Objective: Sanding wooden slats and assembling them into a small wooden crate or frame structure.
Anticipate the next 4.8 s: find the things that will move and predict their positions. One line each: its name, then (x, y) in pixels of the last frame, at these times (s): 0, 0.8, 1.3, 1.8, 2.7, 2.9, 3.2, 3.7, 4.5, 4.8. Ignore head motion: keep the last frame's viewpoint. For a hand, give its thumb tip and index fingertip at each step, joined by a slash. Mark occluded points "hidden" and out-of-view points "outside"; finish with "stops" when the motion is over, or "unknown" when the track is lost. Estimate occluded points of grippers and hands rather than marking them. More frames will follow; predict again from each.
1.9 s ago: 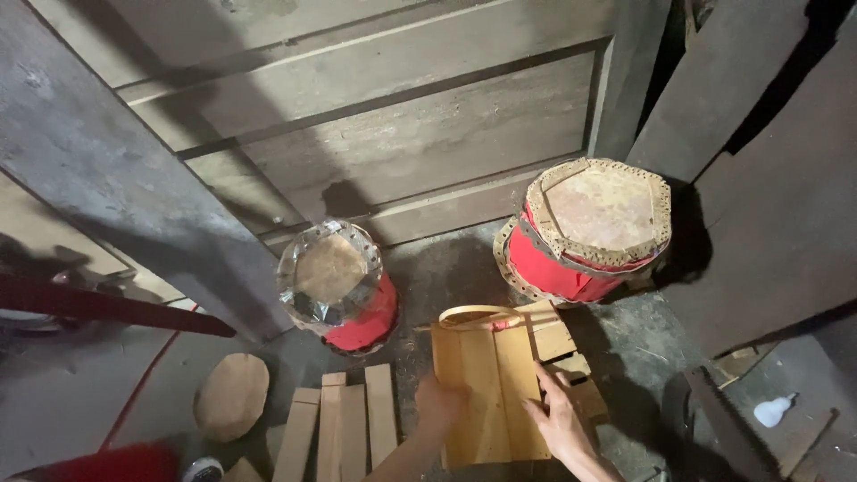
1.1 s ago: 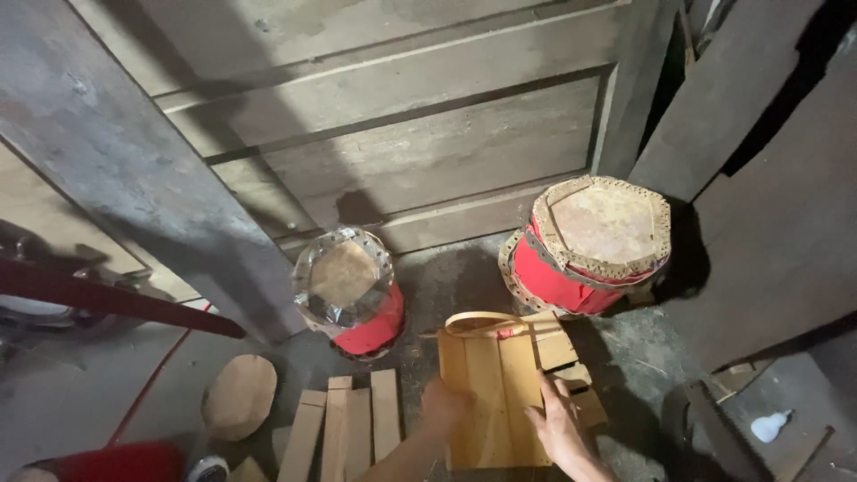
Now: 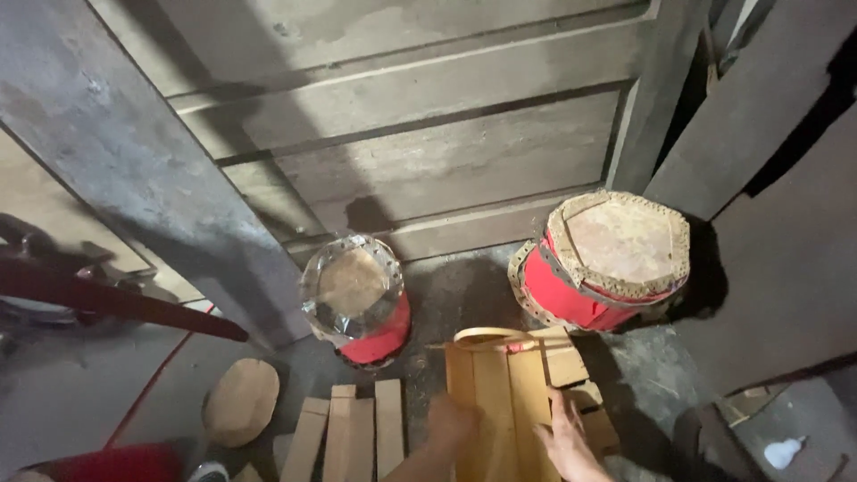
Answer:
left hand: (476, 417)/(464, 412) (482, 412)/(464, 401) (480, 414)/(460, 406) (479, 417)/(462, 406) (480, 437)/(463, 413) (481, 440)/(460, 414) (494, 451)/(450, 423) outside/(518, 466) outside/(522, 465) outside/(530, 459)
right hand: (537, 429)/(547, 391) (537, 431)/(550, 386) (530, 454)/(509, 401) (551, 466)/(508, 400) (543, 465)/(508, 404) (538, 460)/(508, 400) (543, 466)/(506, 402) (539, 462)/(505, 402) (551, 464)/(507, 407) (547, 463)/(505, 402)

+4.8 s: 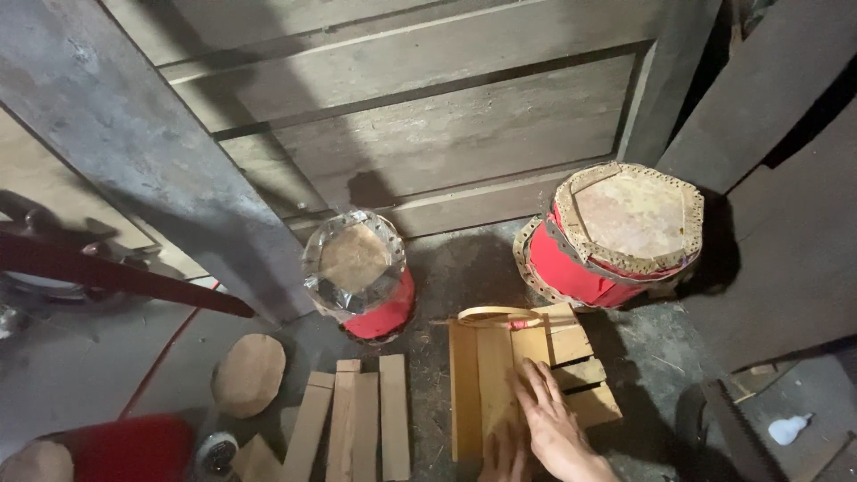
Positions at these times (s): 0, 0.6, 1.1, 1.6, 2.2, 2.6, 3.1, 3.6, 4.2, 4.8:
left hand: (531, 452)/(529, 428) (533, 444)/(528, 426) (523, 439)/(521, 426) (520, 444)/(519, 423) (526, 448)/(522, 426) (521, 450)/(522, 433) (466, 351)/(444, 310) (465, 325)/(471, 316) (458, 320)/(469, 327) (457, 327)/(465, 324)
right hand: (546, 432)/(505, 373) (542, 428)/(507, 373) (536, 362)/(524, 337) (532, 382)/(529, 349) (548, 412)/(510, 360) (543, 421)/(503, 371) (542, 425)/(508, 378) (536, 422)/(514, 388) (533, 410)/(514, 369) (537, 372)/(527, 332)

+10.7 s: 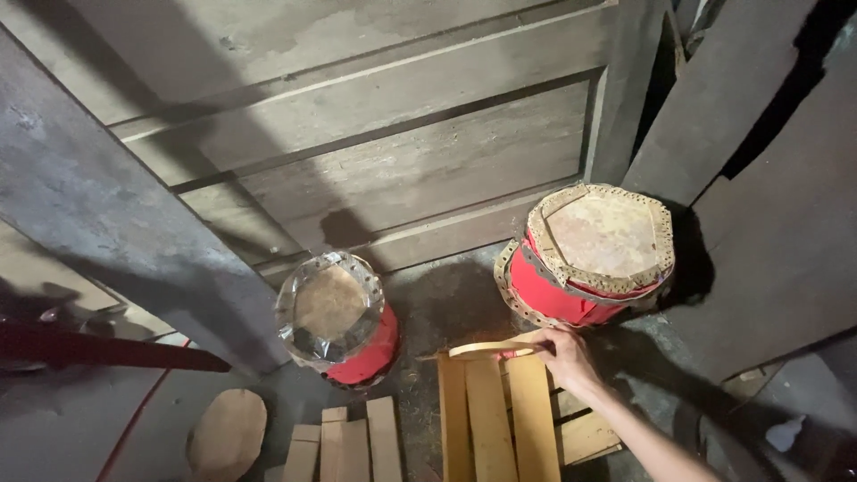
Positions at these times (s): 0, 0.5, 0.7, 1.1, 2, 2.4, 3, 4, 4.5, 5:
wooden slat assembly with round end disc: (475, 412) (473, 416) (473, 416) (473, 416) (454, 432) (393, 451) (407, 454) stops
plain pale wooden slat: (355, 451) (355, 451) (355, 451) (355, 451) (355, 451) (355, 451) outside (448, 429) (523, 421) (524, 423)
right hand: (538, 353)/(531, 347) (538, 393)/(543, 362) (506, 439)/(509, 407) (506, 437)/(513, 408) (487, 445)/(496, 431) (414, 463)/(436, 443) (429, 481)/(437, 451) (536, 436)/(526, 430) (561, 454)/(557, 429) (565, 452)/(557, 433)

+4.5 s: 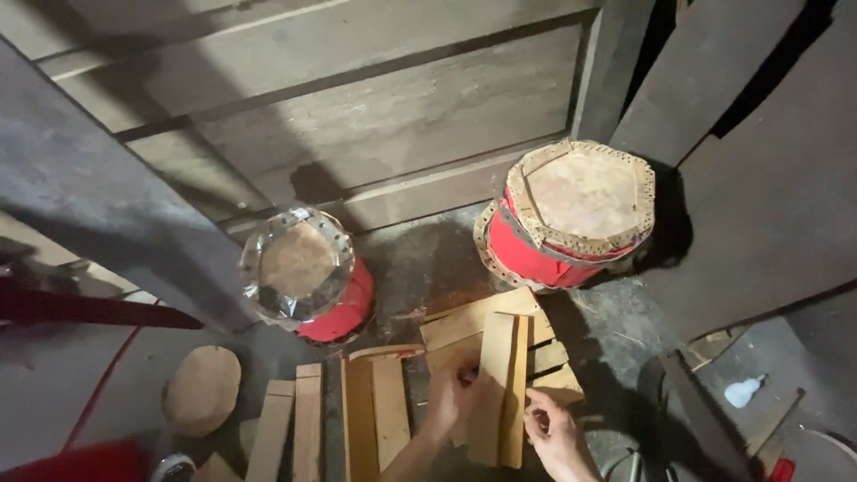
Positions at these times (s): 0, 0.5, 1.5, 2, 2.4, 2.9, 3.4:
grooved pale wooden slat: (270, 430) (270, 430) (270, 430) (270, 430) (265, 457) (302, 466) (302, 466)
left hand: (485, 370)/(489, 360) (483, 375)/(484, 366) (340, 479)/(345, 468) outside/(295, 464) outside/(271, 471) outside outside
right hand: (528, 417)/(526, 393) (532, 416)/(526, 397) (512, 421)/(537, 389) (517, 419)/(541, 386) (504, 419)/(513, 407) (506, 419)/(515, 401) (507, 420)/(533, 392)

